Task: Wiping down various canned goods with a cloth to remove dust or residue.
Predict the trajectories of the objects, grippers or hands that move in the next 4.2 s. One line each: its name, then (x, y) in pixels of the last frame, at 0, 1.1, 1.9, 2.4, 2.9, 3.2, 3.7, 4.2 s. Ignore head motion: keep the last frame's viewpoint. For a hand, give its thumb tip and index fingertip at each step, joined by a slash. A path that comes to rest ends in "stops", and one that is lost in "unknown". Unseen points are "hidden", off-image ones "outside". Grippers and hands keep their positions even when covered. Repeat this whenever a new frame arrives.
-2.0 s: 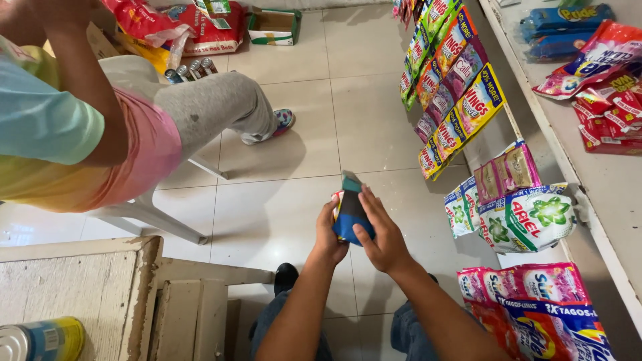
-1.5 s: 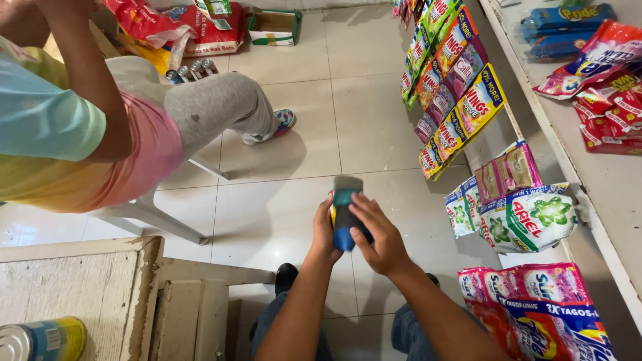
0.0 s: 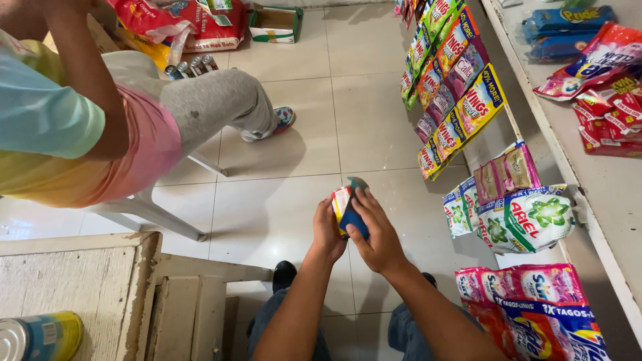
blue, teal and grey cloth: (356, 209) (353, 207) (358, 205) (367, 199) (349, 202) (359, 208) (342, 211) (355, 214)
left hand: (329, 197)/(351, 191) (330, 196)/(352, 190) (333, 198)/(356, 192) (338, 198)/(354, 196) (329, 195)/(352, 196) (342, 196)/(363, 196) (320, 192)/(347, 190) (345, 201)/(363, 200)
right hand: (350, 226)/(356, 197) (344, 233)/(348, 201) (348, 234)/(355, 199) (354, 225)/(360, 190) (339, 241)/(340, 210) (353, 227)/(353, 195) (333, 248)/(336, 214) (345, 234)/(360, 192)

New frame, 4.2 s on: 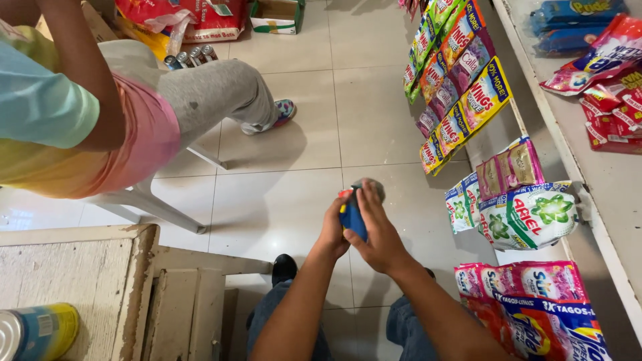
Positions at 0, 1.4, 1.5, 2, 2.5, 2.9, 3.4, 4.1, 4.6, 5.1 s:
small yellow and red can: (346, 206) (343, 203) (341, 201) (343, 210) (336, 201) (361, 220) (333, 203) (341, 204) (357, 215) (346, 210)
blue, teal and grey cloth: (358, 209) (357, 209) (354, 206) (353, 202) (349, 208) (371, 198) (344, 205) (353, 204) (370, 196) (359, 198)
left hand: (348, 196)/(366, 194) (349, 194)/(362, 195) (345, 193)/(361, 195) (335, 187)/(359, 187) (329, 186)/(349, 184) (350, 192)/(366, 193) (332, 191)/(351, 190) (339, 189)/(363, 189) (351, 189)/(372, 194) (337, 186)/(360, 187)
right hand: (348, 229)/(363, 186) (352, 229)/(367, 186) (352, 227)/(365, 188) (346, 231)/(355, 194) (347, 232)/(352, 203) (368, 214)/(381, 179) (343, 238)/(347, 204) (350, 229)/(359, 194) (364, 213)/(384, 178) (345, 233)/(350, 197)

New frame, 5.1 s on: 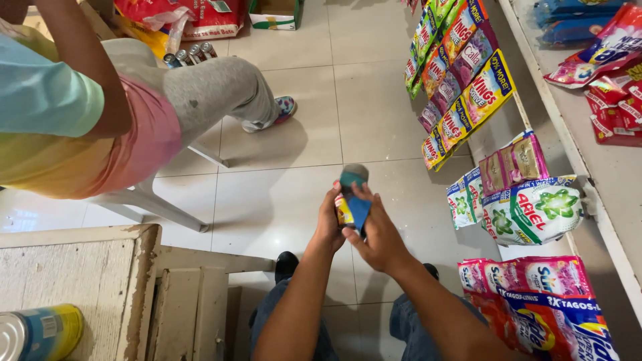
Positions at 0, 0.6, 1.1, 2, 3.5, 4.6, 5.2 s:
small yellow and red can: (344, 209) (336, 198) (343, 205) (336, 196) (331, 199) (347, 205) (336, 188)
blue, teal and grey cloth: (356, 197) (349, 195) (359, 190) (348, 198) (342, 203) (359, 192) (346, 202)
left hand: (335, 184)/(358, 185) (327, 185)/(355, 182) (333, 186)/(358, 185) (337, 189)/(353, 189) (321, 187)/(343, 179) (344, 188)/(360, 189) (323, 186)/(353, 180)
right hand: (343, 232)/(347, 195) (330, 248)/(334, 212) (342, 235)/(345, 198) (348, 226)/(352, 195) (350, 228)/(347, 205) (365, 216)/(368, 181) (362, 219)/(355, 205)

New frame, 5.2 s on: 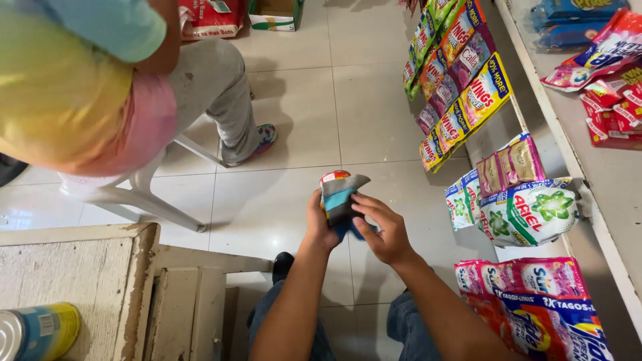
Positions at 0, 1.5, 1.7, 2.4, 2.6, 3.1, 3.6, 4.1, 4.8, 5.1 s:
small yellow and red can: (333, 191) (318, 193) stops
blue, teal and grey cloth: (343, 204) (331, 212) (334, 205) (336, 204) (337, 203) (337, 203) (337, 203) (339, 203) (339, 201) (335, 204)
left hand: (321, 188)/(350, 183) (303, 192)/(330, 186) (309, 192)/(335, 186) stops
right hand: (359, 220)/(352, 207) (349, 237)/(335, 213) (350, 240)/(333, 212) (345, 237)/(335, 217) (344, 241)/(331, 223) (342, 238)/(334, 217) (339, 243)/(330, 227) (338, 241)/(332, 218) (339, 233)/(333, 212) (344, 236)/(334, 226)

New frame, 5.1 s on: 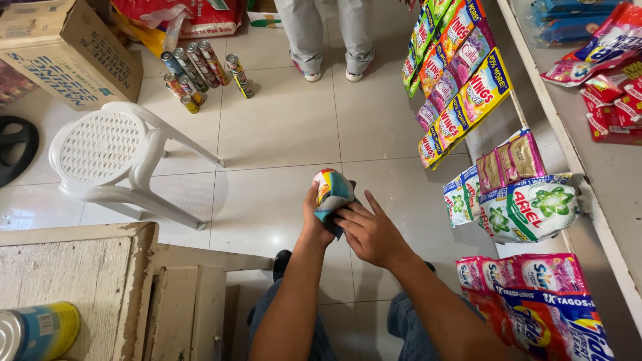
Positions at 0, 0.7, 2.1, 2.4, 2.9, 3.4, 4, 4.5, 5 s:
small yellow and red can: (325, 188) (328, 186) (332, 184) (334, 183) (352, 191) (354, 196) (359, 197) (359, 193) (356, 191)
blue, teal and grey cloth: (336, 200) (340, 197) (347, 196) (350, 194) (371, 182) (368, 183) (367, 185) (370, 179) (369, 179)
left hand: (313, 183)/(342, 180) (315, 181)/(343, 178) (320, 178)/(348, 175) (325, 179)/(353, 176) (353, 184)/(362, 184) (374, 208)/(356, 176) (375, 204)/(363, 188) (375, 201)/(358, 174) (370, 200)/(354, 171)
right hand: (345, 233)/(335, 222) (349, 229)/(339, 212) (353, 226)/(350, 202) (352, 222)/(352, 199) (371, 202)/(374, 174) (372, 203)/(368, 194) (365, 204)/(367, 187) (369, 201)/(368, 180) (371, 199)/(368, 184)

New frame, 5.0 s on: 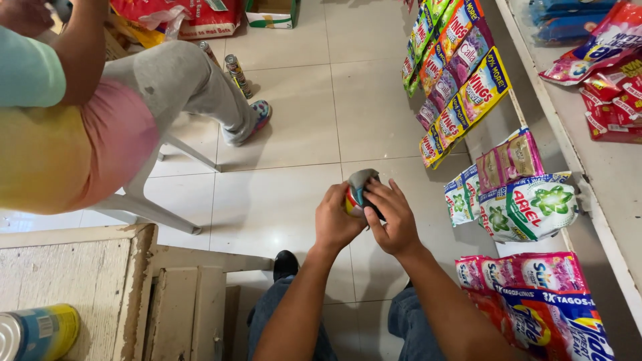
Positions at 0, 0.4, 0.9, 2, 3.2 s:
small yellow and red can: (352, 201) (345, 202) hidden (363, 214) (354, 209)
left hand: (366, 209)/(350, 180) (360, 204)/(346, 180) (364, 208)/(358, 186) (374, 215)/(368, 193) (355, 197)/(356, 187)
right hand: (367, 208)/(365, 194) (361, 218)/(358, 208) (357, 223)/(352, 206) (372, 208)/(389, 172) (362, 215)/(378, 176)

